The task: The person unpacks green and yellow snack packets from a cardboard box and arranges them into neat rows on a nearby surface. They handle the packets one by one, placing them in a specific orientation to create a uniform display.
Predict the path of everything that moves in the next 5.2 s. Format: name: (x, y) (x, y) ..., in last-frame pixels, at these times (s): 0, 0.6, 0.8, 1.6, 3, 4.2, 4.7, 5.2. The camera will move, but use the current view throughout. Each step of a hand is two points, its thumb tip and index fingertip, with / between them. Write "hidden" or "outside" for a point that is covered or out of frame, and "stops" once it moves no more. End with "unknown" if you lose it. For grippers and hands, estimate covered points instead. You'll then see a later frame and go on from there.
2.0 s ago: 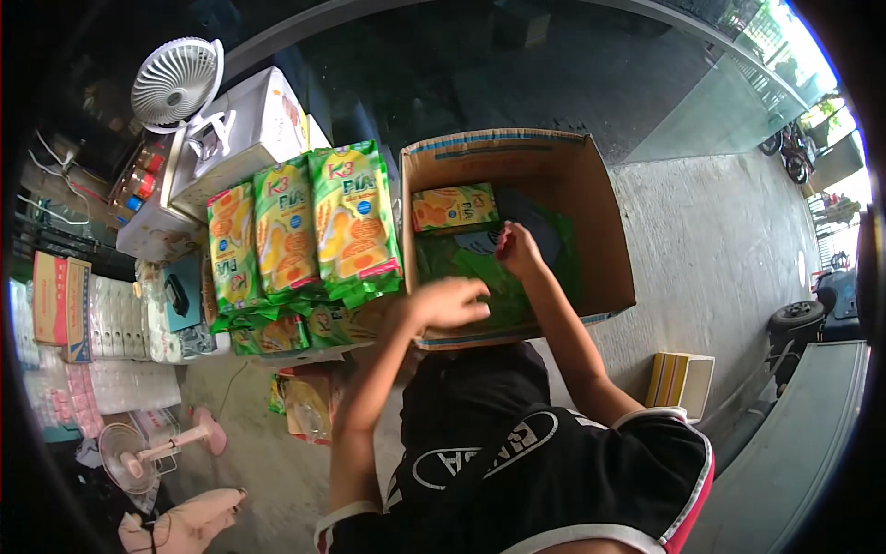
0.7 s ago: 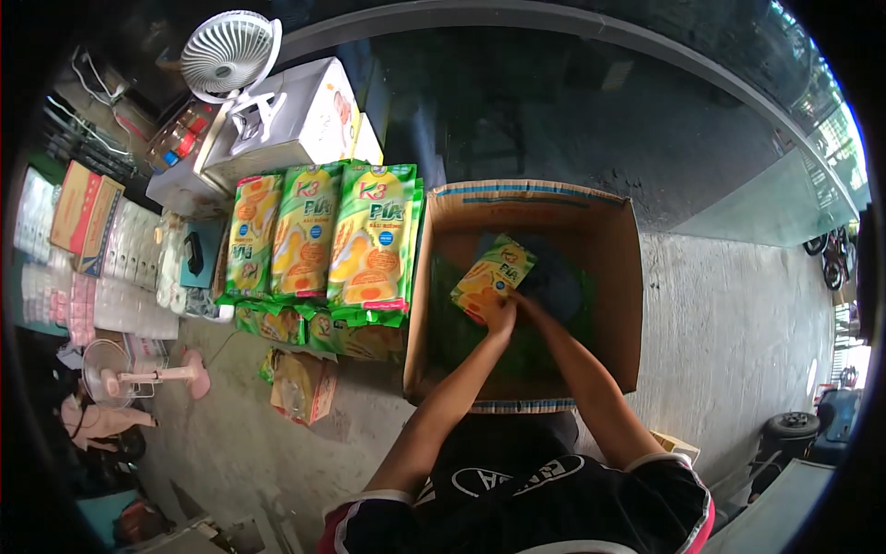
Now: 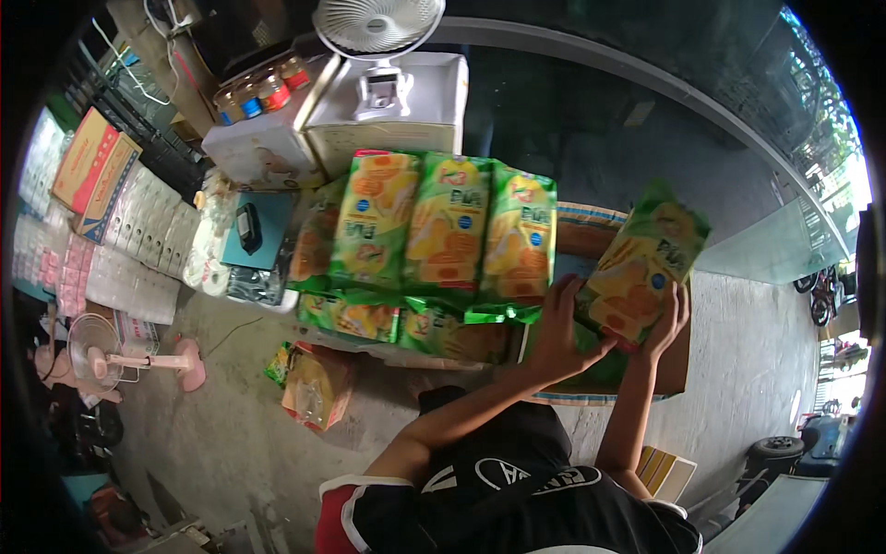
green and yellow snack packet: (644, 267) (271, 228) (276, 235) (301, 218) stops
left hand: (610, 336)/(580, 277) (258, 280)/(246, 267) (277, 268)/(270, 259) (263, 257)/(266, 234) unknown
right hand: (675, 282)/(664, 275) (316, 227)/(335, 239) (355, 258)/(366, 260) (368, 266)/(374, 275) (537, 276)/(537, 261) (553, 317)/(543, 324) (602, 305)/(588, 305) unknown

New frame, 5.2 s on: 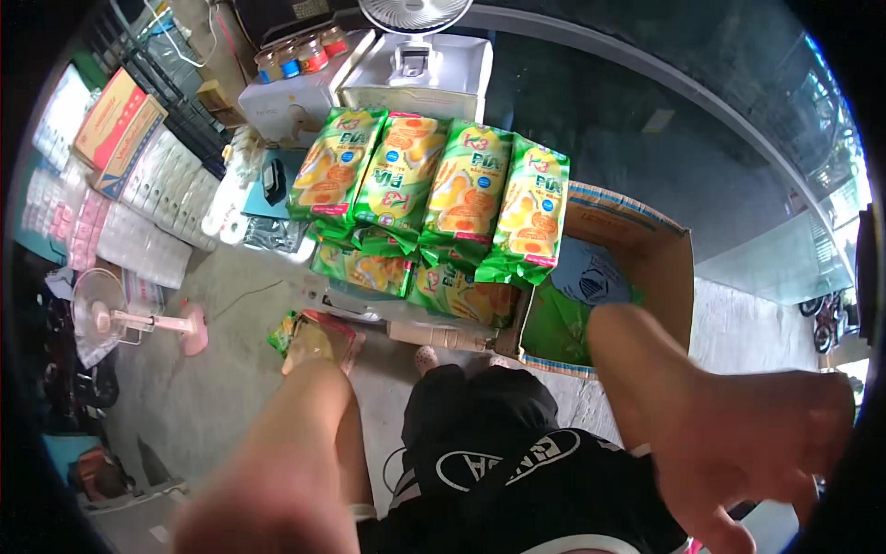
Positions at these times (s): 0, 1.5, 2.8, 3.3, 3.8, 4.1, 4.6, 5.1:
green and yellow snack packet: (532, 208) (559, 227) (542, 259) stops

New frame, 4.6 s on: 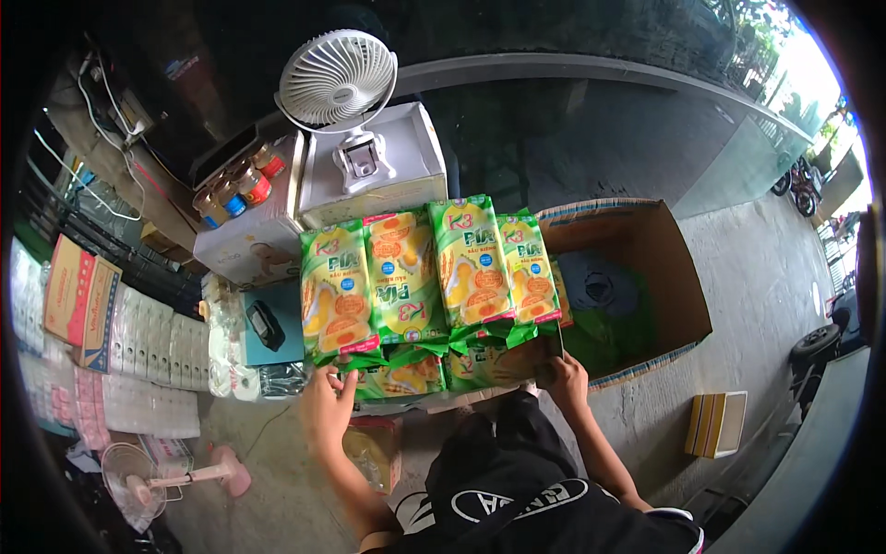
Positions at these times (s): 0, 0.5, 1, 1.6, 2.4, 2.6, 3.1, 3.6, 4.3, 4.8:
green and yellow snack packet: (472, 266) (472, 266) (472, 266) (459, 266) (643, 260) (631, 267) (570, 277) stops
left hand: (350, 376)/(333, 372) (324, 360)/(326, 369) (329, 368)/(318, 365) (502, 372)/(493, 368) (578, 291)/(603, 299) (591, 305)/(610, 316) (565, 313)/(566, 312) (574, 313)/(568, 312) (593, 311)/(575, 306) (589, 311)/(578, 313)
right hand: (548, 371)/(552, 367) (556, 363)/(560, 360) (504, 302)/(511, 312) (492, 293)/(504, 297) (655, 275)/(665, 289) (643, 278)/(648, 289) (593, 310)/(591, 296) (583, 305)/(583, 292) (571, 288)/(566, 293) (575, 290)/(588, 281)

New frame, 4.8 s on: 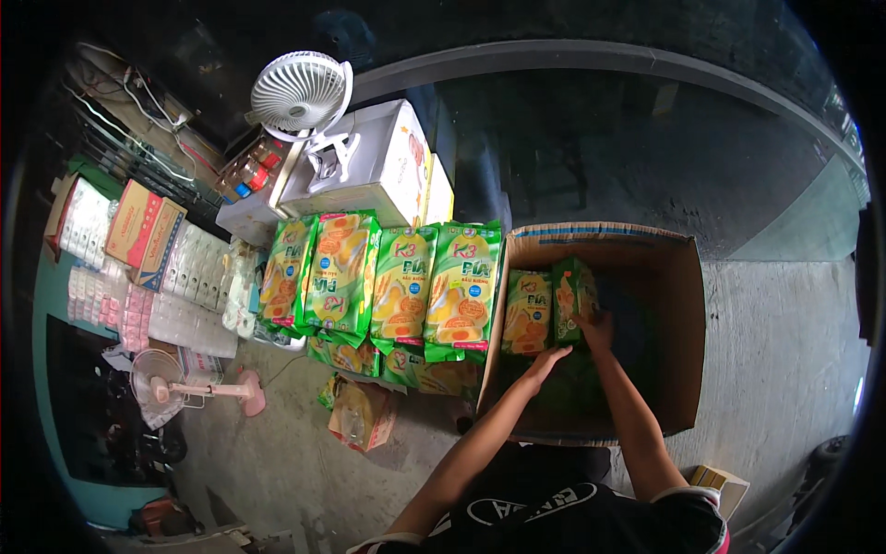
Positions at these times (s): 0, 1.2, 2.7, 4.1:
green and yellow snack packet: (341, 273) (341, 273) (626, 353) (618, 364)
left hand: (566, 348)/(564, 345) (501, 375)/(498, 379) (560, 391)/(561, 372) (531, 399)/(528, 389)
right hand: (572, 318)/(594, 311) (537, 333)/(539, 320) (632, 365)/(640, 366) (611, 384)/(606, 375)

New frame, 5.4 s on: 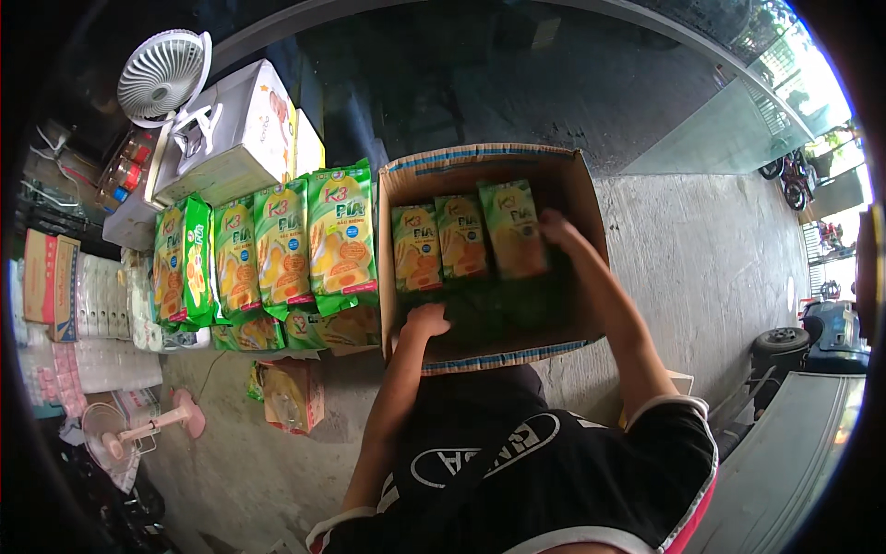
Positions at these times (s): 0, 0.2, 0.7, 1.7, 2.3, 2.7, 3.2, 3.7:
green and yellow snack packet: (181, 265) (181, 265) (181, 265) (313, 319) (465, 282) (468, 280) (459, 294) (456, 302)
left hand: (449, 323)/(441, 310) (450, 320)/(443, 309) (280, 274)/(271, 271) (327, 391)/(277, 354) (451, 341)/(433, 294) (457, 310)/(434, 276) (449, 323)/(421, 294) (437, 357)/(431, 303)
right hand: (527, 234)/(531, 226) (498, 235)/(507, 229) (505, 247)/(509, 239) (356, 373)/(354, 331) (480, 308)/(448, 294) (476, 294)/(453, 301) (460, 307)/(456, 345) (480, 279)/(483, 258)

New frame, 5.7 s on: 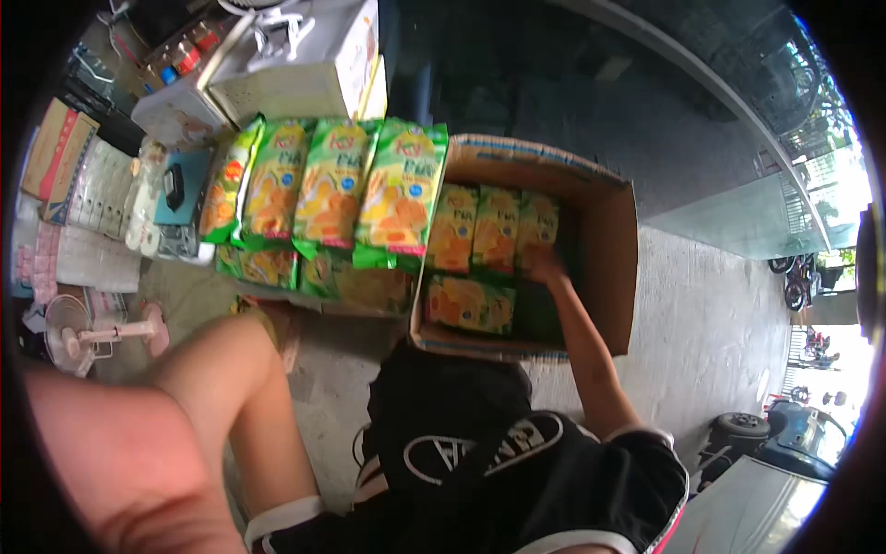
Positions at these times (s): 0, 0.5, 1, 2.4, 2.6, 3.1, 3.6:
green and yellow snack packet: (401, 191) (393, 196) (410, 204) (573, 227) (566, 236) (574, 228) (565, 245)
right hand: (513, 261)/(519, 244) (411, 241)/(436, 237) (442, 222)/(433, 221) (546, 234)/(566, 223) (554, 244)/(563, 248) (542, 247)/(550, 247) (532, 252)/(541, 253)

